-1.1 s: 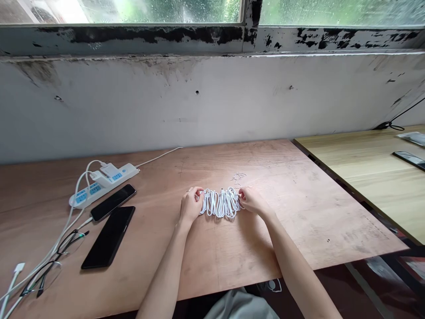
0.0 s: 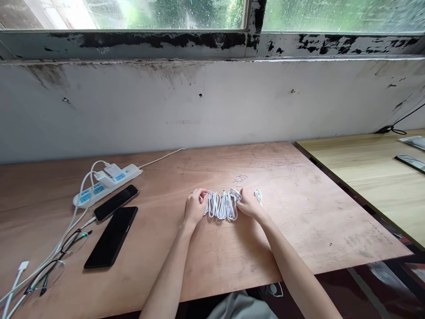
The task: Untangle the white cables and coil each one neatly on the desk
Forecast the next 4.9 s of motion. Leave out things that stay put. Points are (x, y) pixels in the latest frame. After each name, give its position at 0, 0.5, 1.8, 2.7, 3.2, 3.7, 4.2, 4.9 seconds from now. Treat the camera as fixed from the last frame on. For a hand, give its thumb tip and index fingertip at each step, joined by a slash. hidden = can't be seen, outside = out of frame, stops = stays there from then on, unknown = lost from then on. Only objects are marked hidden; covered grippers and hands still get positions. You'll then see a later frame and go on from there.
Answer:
white USB cable: (236, 196) (241, 184) (225, 187) (225, 181) (227, 189) (224, 186) (224, 188) (223, 192)
left hand: (206, 194)/(208, 194) (209, 194)/(210, 194) (218, 193)/(222, 197) (180, 181)/(183, 182) (149, 177)/(149, 177) (126, 187)/(124, 186) (119, 189)/(123, 186) (200, 186)/(202, 187)
right hand: (241, 201)/(239, 197) (238, 189)/(238, 181) (235, 188)/(237, 180) (268, 173)/(271, 174) (296, 163)/(296, 167) (315, 168)/(313, 167) (315, 167)/(313, 169) (237, 179)/(236, 182)

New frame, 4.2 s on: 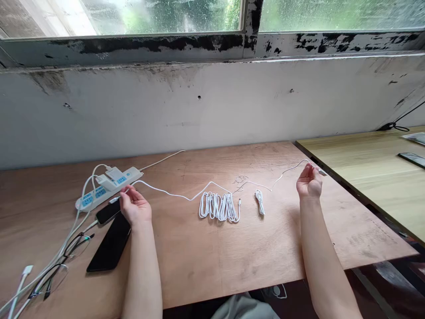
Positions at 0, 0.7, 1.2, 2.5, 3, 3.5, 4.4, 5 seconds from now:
white USB cable: (224, 190) (223, 194) (223, 194) (234, 183) (235, 186) (222, 186) (218, 186) (222, 188)
left hand: (121, 192)/(125, 189) (201, 188)/(203, 188) (212, 197)/(214, 194) (215, 194)/(214, 201) (212, 195)/(212, 198) (200, 187)/(202, 193) (194, 188)/(196, 195) (199, 188)/(200, 195)
right hand: (317, 167)/(314, 169) (238, 180)/(237, 183) (234, 190)/(232, 190) (259, 176)/(253, 174) (271, 173)/(262, 187) (245, 183)/(242, 186) (247, 181)/(242, 183) (233, 207)/(234, 202)

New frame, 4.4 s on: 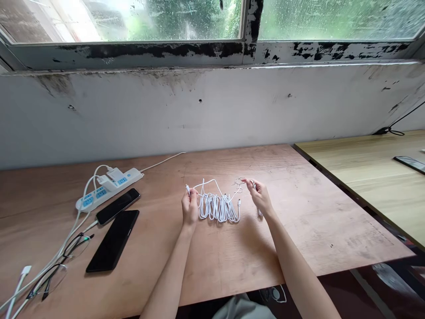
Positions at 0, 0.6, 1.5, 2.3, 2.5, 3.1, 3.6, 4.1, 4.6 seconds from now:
white USB cable: (218, 187) (222, 189) (238, 193) (237, 189) (245, 193) (251, 191) (233, 192) (247, 193) (244, 198)
left hand: (194, 188)/(196, 196) (199, 189)/(200, 196) (220, 201)/(218, 205) (215, 196)/(221, 202) (201, 191)/(210, 197) (197, 190)/(205, 196) (190, 190)/(199, 195) (214, 198)/(216, 190) (225, 203)/(223, 197)
right hand: (246, 182)/(241, 184) (233, 208)/(234, 203) (254, 178)/(250, 187) (236, 188)/(237, 197) (246, 182)/(240, 186) (253, 180)/(249, 185) (241, 195)/(238, 198) (243, 189)/(240, 187) (241, 189)/(242, 189)

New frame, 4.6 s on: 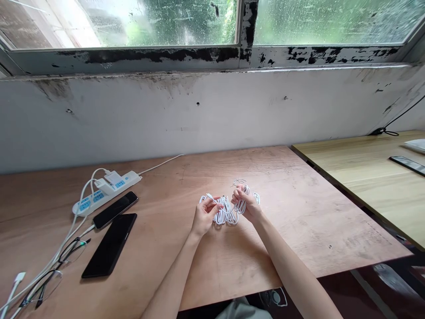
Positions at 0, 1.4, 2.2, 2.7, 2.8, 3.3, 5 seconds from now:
white USB cable: (242, 200) (233, 204) (228, 200) (223, 199) (224, 198) (224, 199) (227, 193)
left hand: (223, 205)/(221, 199) (234, 215)/(237, 214) (226, 206)/(226, 217) (221, 204)/(222, 214) stops
right hand: (238, 190)/(240, 191) (235, 191)/(234, 196) (243, 185)/(239, 183) (242, 196)/(241, 198) (243, 197)/(242, 199) (246, 192)/(243, 193) (226, 197)/(225, 196)

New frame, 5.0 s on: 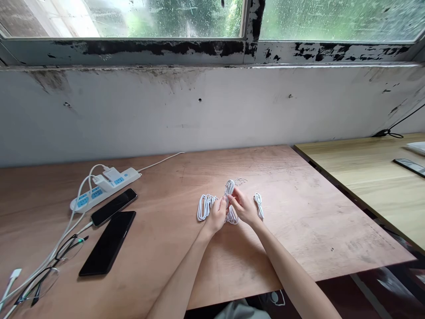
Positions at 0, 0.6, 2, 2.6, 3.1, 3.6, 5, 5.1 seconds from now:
right hand: (227, 197)/(226, 196) (225, 199)/(226, 204) (228, 203)/(223, 200) (228, 202)/(229, 203) (226, 201)/(224, 202) (225, 200)/(228, 203) (227, 198)/(232, 204) (226, 197)/(232, 204)

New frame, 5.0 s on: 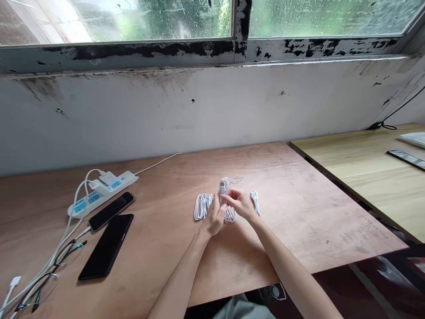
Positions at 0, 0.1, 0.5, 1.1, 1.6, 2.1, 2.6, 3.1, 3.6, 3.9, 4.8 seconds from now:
left hand: (227, 203)/(228, 197) (227, 204)/(229, 198) (225, 200)/(225, 196) (218, 197)/(220, 204) (221, 198)/(223, 203) (216, 196)/(218, 205) (220, 197)/(221, 202) (218, 196)/(220, 203) (219, 196)/(222, 202) (218, 196)/(222, 201) (214, 196)/(216, 204)

